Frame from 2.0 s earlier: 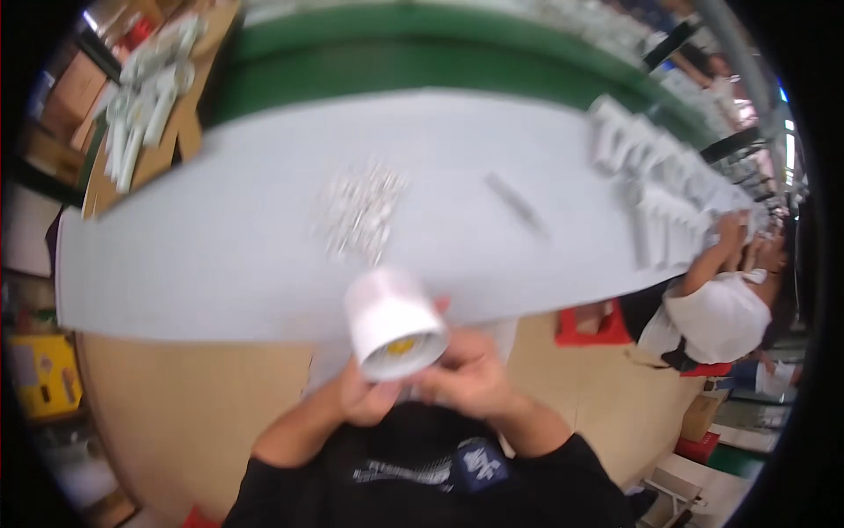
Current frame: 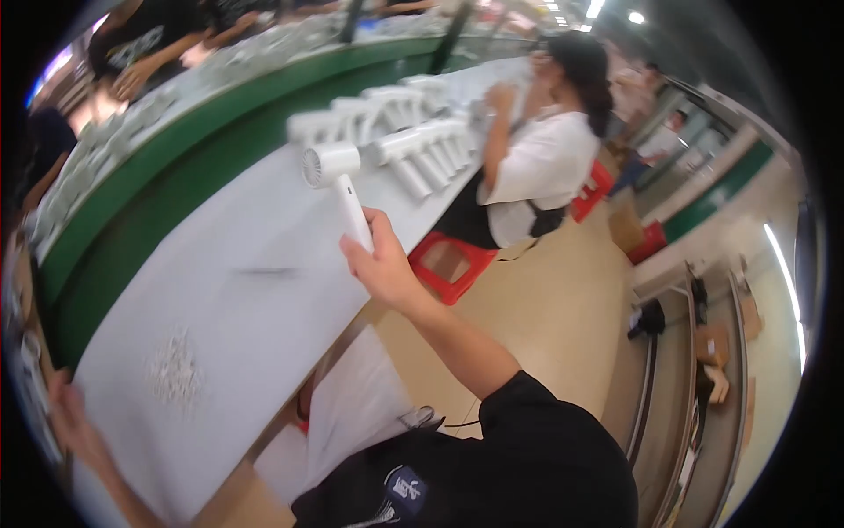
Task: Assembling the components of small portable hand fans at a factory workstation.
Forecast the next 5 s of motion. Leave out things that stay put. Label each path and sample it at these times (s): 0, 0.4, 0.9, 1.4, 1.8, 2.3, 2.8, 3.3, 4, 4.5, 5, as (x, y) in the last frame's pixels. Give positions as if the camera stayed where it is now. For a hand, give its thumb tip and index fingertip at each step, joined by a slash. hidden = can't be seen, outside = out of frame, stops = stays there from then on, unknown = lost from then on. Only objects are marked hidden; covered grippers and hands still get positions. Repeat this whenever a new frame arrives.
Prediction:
white handheld fan: (343, 189) (398, 168) (398, 168) (398, 168) (398, 168) (398, 168) (398, 168) (398, 168) (398, 168) (398, 168) hidden
white handheld fan: hidden (184, 424) outside (114, 449) (82, 405) (212, 338) (251, 329) (296, 324) (296, 356) (303, 366) (399, 169)
small white plastic switch piece: hidden hidden hidden hidden (202, 304) (216, 365) (254, 364) (246, 414) (261, 433) hidden hidden
left hand: (95, 397)/(88, 379) (182, 428)/(168, 404) outside/(132, 509) unknown
right hand: (343, 245)/(350, 221) (270, 432)/(226, 409) (197, 334)/(190, 323) (192, 328)/(194, 321) (205, 299)/(207, 290) (228, 370)/(212, 355) (262, 374)/(244, 360) (263, 414)/(247, 408) (268, 436)/(246, 411) (274, 439)/(247, 417) (330, 218)/(326, 209)

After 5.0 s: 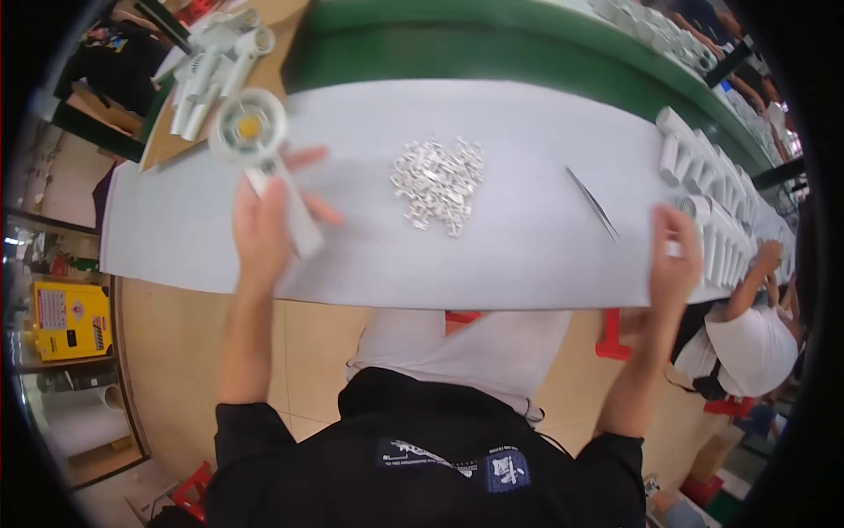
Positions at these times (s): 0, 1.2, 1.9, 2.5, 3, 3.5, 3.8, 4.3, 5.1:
white handheld fan: (266, 162) (454, 189) (346, 214) (446, 219) (427, 249) (491, 266) (499, 280) (495, 295) (486, 310)
small white plastic switch piece: hidden hidden (484, 214) (513, 270) (504, 297) (485, 302) (487, 319) (495, 343) hidden
left hand: (274, 174)/(289, 141) (449, 243)/(468, 214) (366, 223)/(365, 202) (494, 273)/(473, 219) (487, 304)/(474, 227) (504, 329)/(501, 264) (509, 344)/(511, 285) (489, 348)/(519, 292) (476, 363)/(516, 307)
right hand: (661, 218)/(663, 209) (461, 257)/(464, 215) (489, 221)/(496, 213) (514, 279)/(522, 265) (517, 306)/(523, 290) (500, 309)/(501, 296) (505, 327)/(502, 313) (502, 345)/(512, 305) (489, 364)/(499, 318)

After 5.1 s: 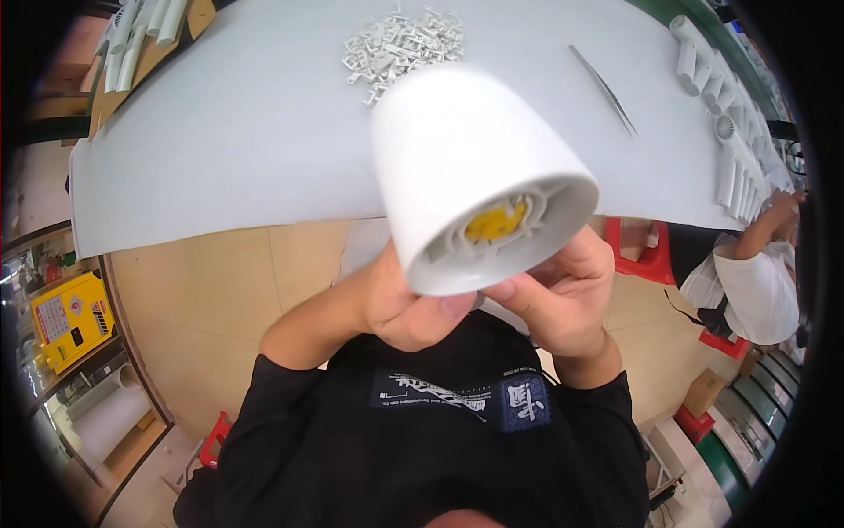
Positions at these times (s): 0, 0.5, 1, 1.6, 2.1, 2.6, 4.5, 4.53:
white handheld fan: (472, 218) (464, 218) (438, 188) (391, 186) (396, 183) (396, 187) (731, 158) (731, 158)
small white plastic switch piece: hidden hidden (459, 243) (410, 253) (407, 255) (395, 255) hidden hidden
left hand: (463, 293)/(515, 213) (504, 350)/(544, 212) (447, 247)/(499, 162) (426, 264)/(455, 167) (405, 279)/(412, 181) (400, 284)/(407, 192) outside outside
right hand: (481, 293)/(491, 228) (478, 289)/(489, 217) (466, 264)/(469, 197) (436, 279)/(437, 205) (439, 265)/(444, 201) (433, 264)/(428, 202) (694, 164)/(708, 157) (699, 169)/(714, 163)

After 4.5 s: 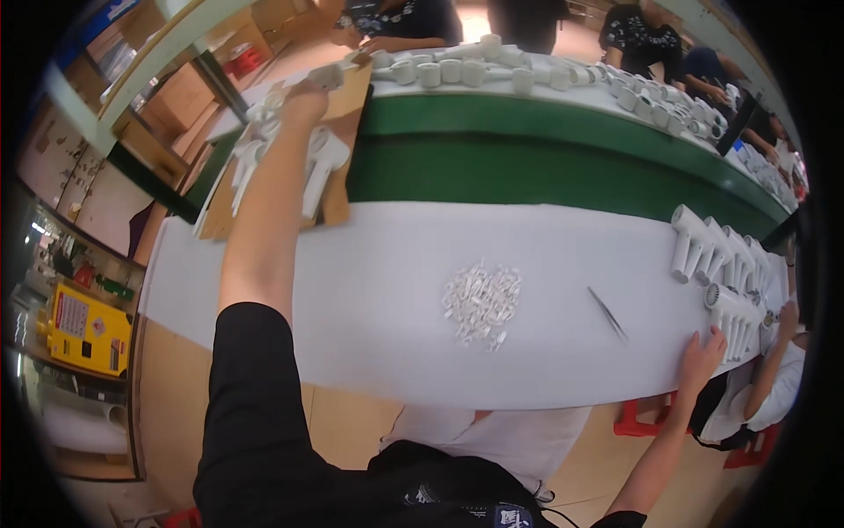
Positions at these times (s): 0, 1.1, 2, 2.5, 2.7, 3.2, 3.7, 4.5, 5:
white handheld fan: (322, 81) (613, 285) (408, 298) (427, 302) (425, 305) (436, 309) (426, 310) (418, 318) (577, 341)
left hand: (326, 89)/(311, 90) (569, 374)/(581, 340) (430, 319)/(427, 302) (438, 324)/(439, 306) (436, 329)/(436, 310) (445, 341)/(442, 320) (439, 339)/(433, 315) (433, 344)/(430, 318) (580, 384)/(573, 345)
right hand: (697, 335)/(711, 323) (604, 334)/(628, 318) (491, 292)/(502, 287) (515, 298)/(518, 289) (513, 301)/(517, 292) (516, 301)/(526, 291) (504, 310)/(514, 304) (532, 331)/(536, 327) (594, 384)/(603, 371)

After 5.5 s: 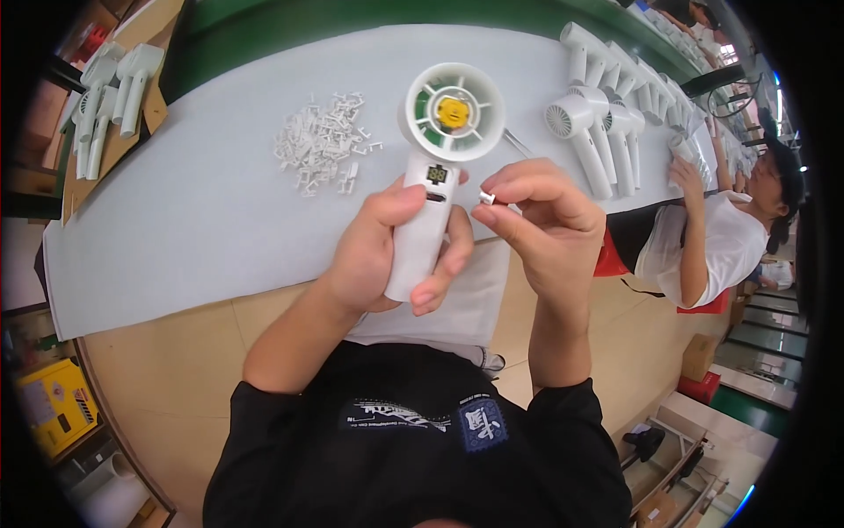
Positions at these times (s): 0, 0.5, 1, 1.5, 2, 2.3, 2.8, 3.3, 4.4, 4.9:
white handheld fan: (439, 165) (452, 178) (442, 175) (458, 196) (383, 189) (355, 190) (403, 186) (411, 193) (353, 200) (341, 203)
small white plastic switch piece: (487, 198) (461, 218) (503, 229) (467, 239) (449, 184) (442, 165) stops
metal tweezers: (518, 144) (518, 144) (518, 144) (518, 144) (518, 144) (491, 120) (489, 224) (472, 257) (502, 163) (451, 128)
left hand: (411, 186)/(468, 189) (428, 201)/(475, 198) (416, 195)/(459, 192) (429, 234)/(455, 209) (371, 230)/(403, 200) (347, 230)/(378, 198) (396, 230)/(414, 208) (399, 243)/(419, 210) (353, 243)/(373, 217) (335, 243)/(361, 214)
right hand: (485, 211)/(497, 190) (469, 233)/(477, 217) (496, 244)/(512, 214) (474, 246)/(482, 236) (449, 160)/(459, 158) (493, 127)/(503, 117) (533, 242)/(530, 207) (496, 268)/(501, 255) (541, 145)/(529, 140) (465, 173)/(466, 163)

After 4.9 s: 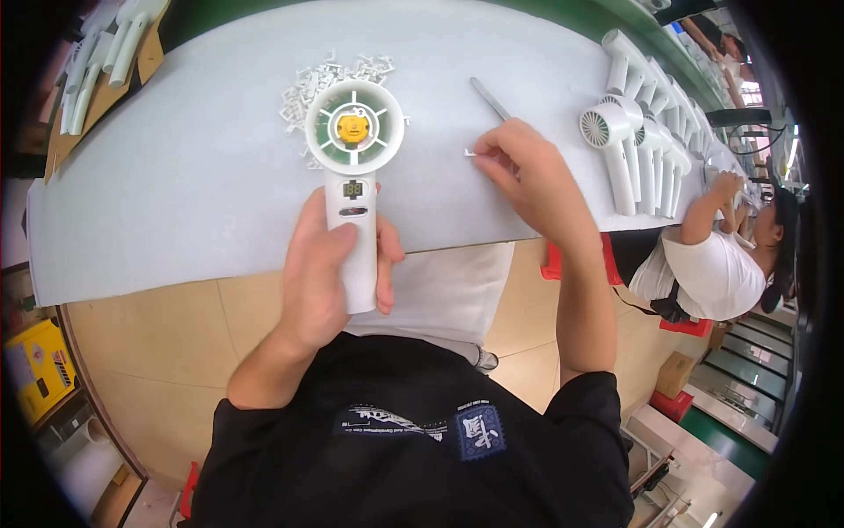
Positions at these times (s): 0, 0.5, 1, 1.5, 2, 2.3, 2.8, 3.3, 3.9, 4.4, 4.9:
white handheld fan: (352, 180) (411, 173) (430, 201) (437, 218) (435, 223) (441, 224) (441, 223) (433, 235) (413, 251) (398, 264) (393, 259)
small white plastic switch piece: (470, 153) (445, 215) (416, 257) (423, 271) (430, 277) (439, 281) (433, 278) (432, 289) (428, 307) (425, 321) (428, 317)
left hand: (341, 226)/(372, 194) (404, 225)/(419, 201) (426, 269)/(431, 218) (423, 279)/(434, 221) (416, 278)/(432, 214) (421, 287)/(434, 213) (415, 278)/(441, 219) (420, 293)/(439, 222) (431, 320)/(456, 246) (379, 317)/(385, 222) (374, 310)/(387, 234)
right hand: (489, 163)/(492, 152) (465, 225)/(456, 215) (450, 261)/(445, 254) (449, 281)/(453, 269) (450, 278)/(458, 260) (468, 277)/(469, 261) (459, 282)/(459, 269) (446, 292)/(467, 259) (461, 312)/(480, 268) (437, 340)/(450, 323) (442, 333)/(457, 328)

